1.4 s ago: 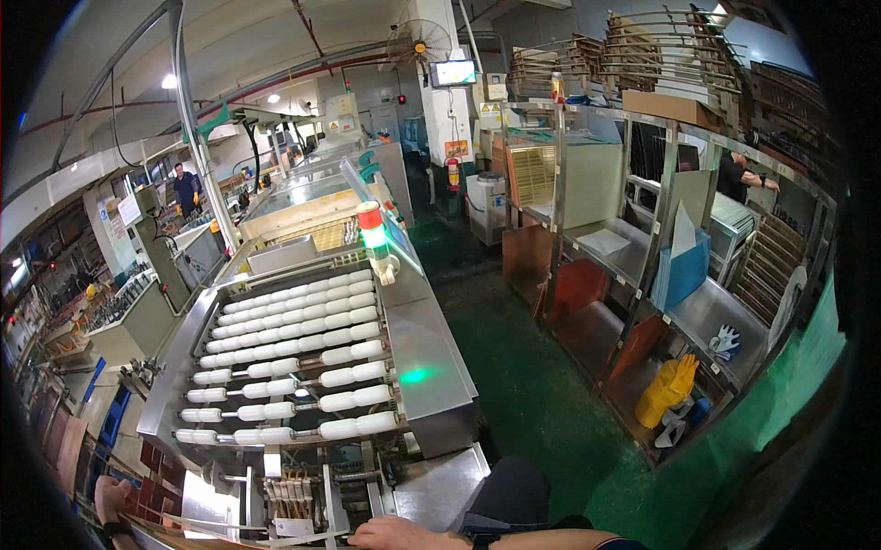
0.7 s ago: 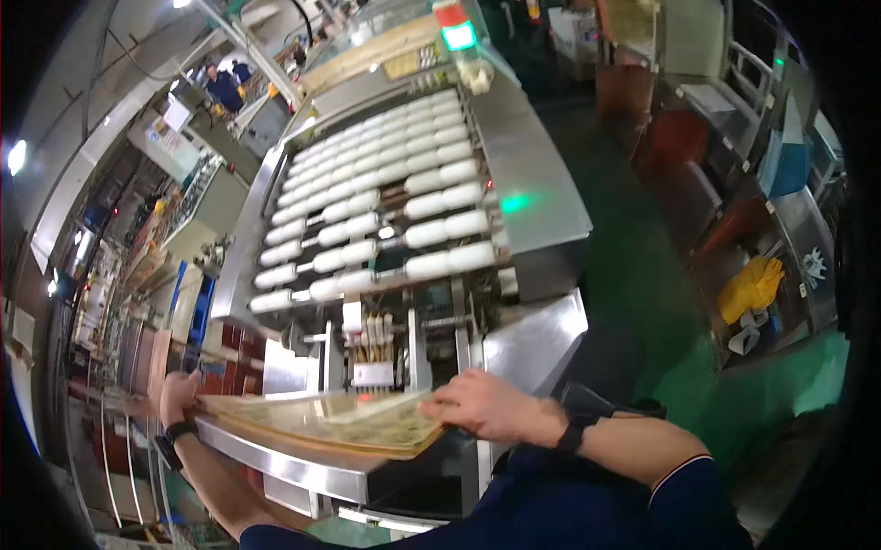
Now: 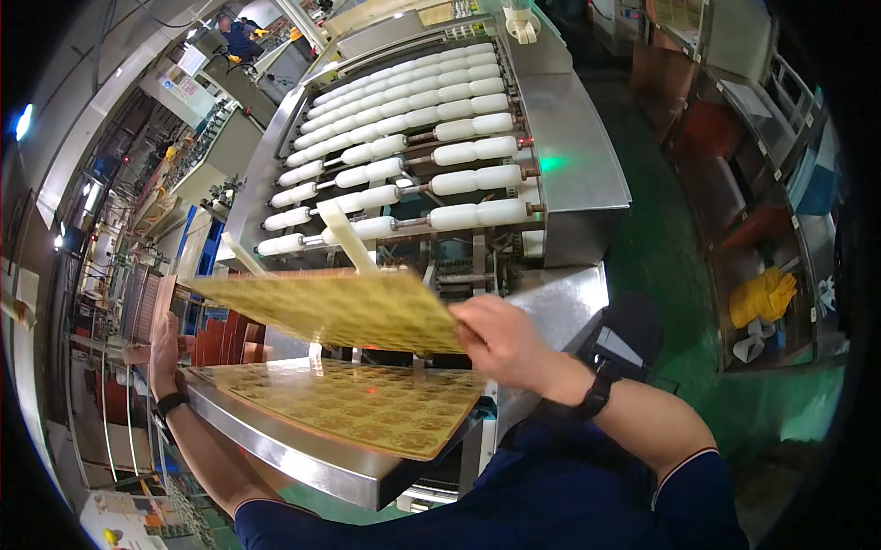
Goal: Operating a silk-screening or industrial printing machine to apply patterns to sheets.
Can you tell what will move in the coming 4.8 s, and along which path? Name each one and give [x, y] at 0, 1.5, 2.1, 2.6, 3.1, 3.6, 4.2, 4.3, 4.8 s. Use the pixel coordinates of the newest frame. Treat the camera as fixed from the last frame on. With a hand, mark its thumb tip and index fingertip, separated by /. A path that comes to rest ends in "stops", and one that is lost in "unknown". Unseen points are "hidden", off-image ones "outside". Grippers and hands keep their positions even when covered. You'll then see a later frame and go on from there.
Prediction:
gold patterned metal sheet: [337, 309] outside stops
gold patterned metal sheet: [344, 403] [312, 403] [319, 400] [310, 392] [315, 385] [308, 396] [315, 400] stops
left hand: [167, 312]/[182, 325] [192, 324]/[197, 345] [188, 329]/[196, 347] [193, 333]/[198, 346] [193, 344]/[196, 356] [192, 335]/[195, 347] stops
right hand: [459, 338]/[444, 314] [433, 394]/[434, 378] [447, 392]/[434, 373] [438, 400]/[435, 386] unknown

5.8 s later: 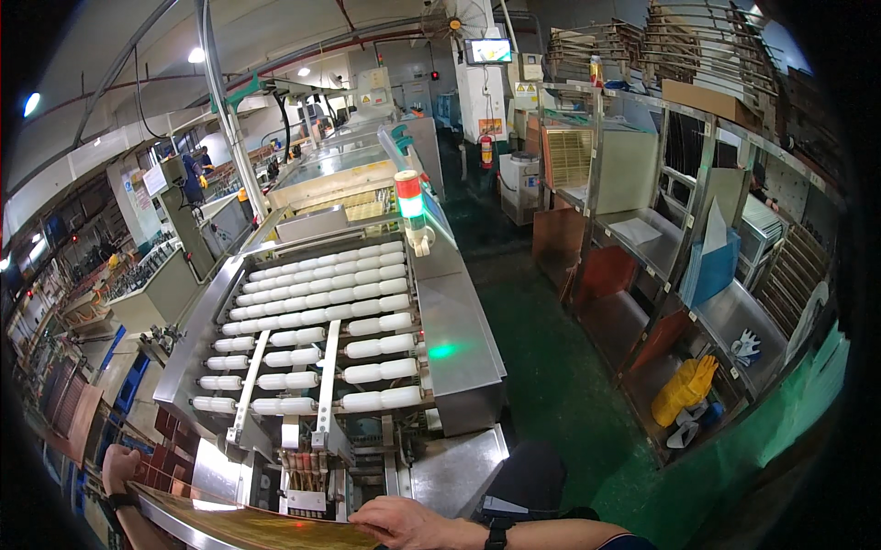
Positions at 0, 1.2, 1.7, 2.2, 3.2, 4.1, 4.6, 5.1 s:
gold patterned metal sheet: [257, 529] [249, 528] [253, 521] [258, 526] [295, 478] [310, 281] stops
gold patterned metal sheet: hidden hidden hidden hidden hidden [265, 526] [259, 524] [244, 511]
left hand: [132, 455]/[135, 468] [131, 453]/[133, 466] [134, 449]/[135, 464] [131, 454]/[131, 467] [140, 443]/[133, 457] [124, 434]/[130, 456] [131, 440]/[133, 454] [133, 450]/[133, 468]
right hand: [360, 533]/[353, 521] [366, 538]/[354, 525] [364, 532]/[359, 525] [366, 535]/[364, 527] [392, 527]/[371, 516] outside/[350, 535] [364, 547]/[355, 536] [361, 533]/[351, 523]

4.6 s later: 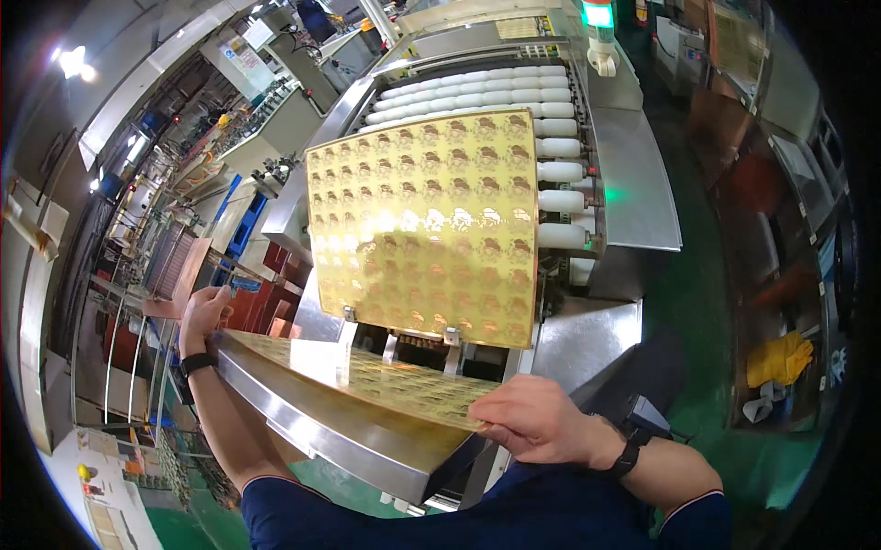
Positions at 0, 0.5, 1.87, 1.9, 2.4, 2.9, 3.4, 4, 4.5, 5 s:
gold patterned metal sheet: [358, 378] [344, 360] stops
left hand: [225, 284]/[227, 299] [227, 295]/[225, 315] [226, 295]/[230, 311] stops
right hand: [483, 434]/[478, 416] [484, 412]/[478, 399] [487, 407]/[483, 394] [486, 408]/[481, 393] [488, 412]/[478, 391] [485, 417]/[474, 394] [485, 411]/[476, 392] stops

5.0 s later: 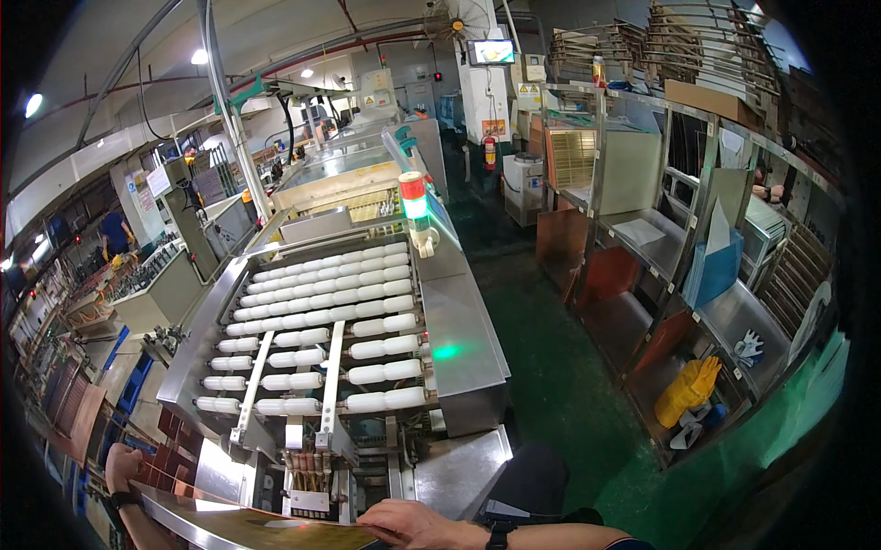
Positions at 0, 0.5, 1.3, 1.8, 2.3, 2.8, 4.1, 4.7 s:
gold patterned metal sheet: [245, 510] [245, 510] [241, 509] [241, 510] [245, 512] [251, 514] [292, 421] [268, 392]
left hand: [135, 456]/[139, 467] [135, 453]/[137, 466] [132, 456]/[132, 464] [133, 456]/[133, 465] [134, 459]/[130, 464] [134, 450]/[127, 454] [126, 429]/[128, 449] [120, 440]/[121, 456]
right hand: [367, 532]/[361, 525] [370, 532]/[363, 525] [368, 538]/[359, 527] [369, 538]/[363, 529] [375, 540]/[374, 533] [383, 536]/[373, 528] [402, 475]/[398, 455] [463, 499]/[459, 495]

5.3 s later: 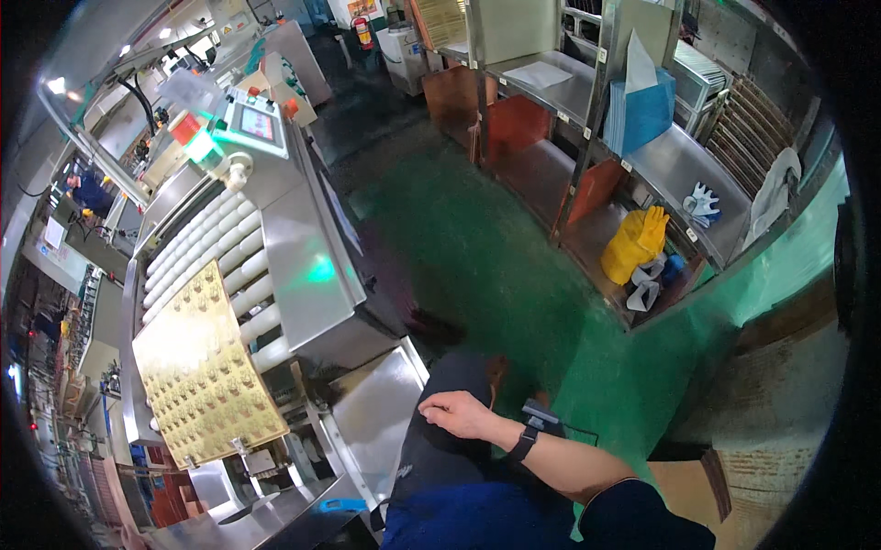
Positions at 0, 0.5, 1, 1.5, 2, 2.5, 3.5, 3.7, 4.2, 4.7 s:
right hand: [428, 412]/[422, 408] [505, 368]/[503, 375] [512, 322]/[512, 328] [455, 244]/[461, 251] [449, 181]/[451, 184] [421, 196]/[423, 200] [372, 173]/[373, 180] [370, 158]/[368, 166] [313, 132]/[298, 130] [291, 132]/[270, 125]

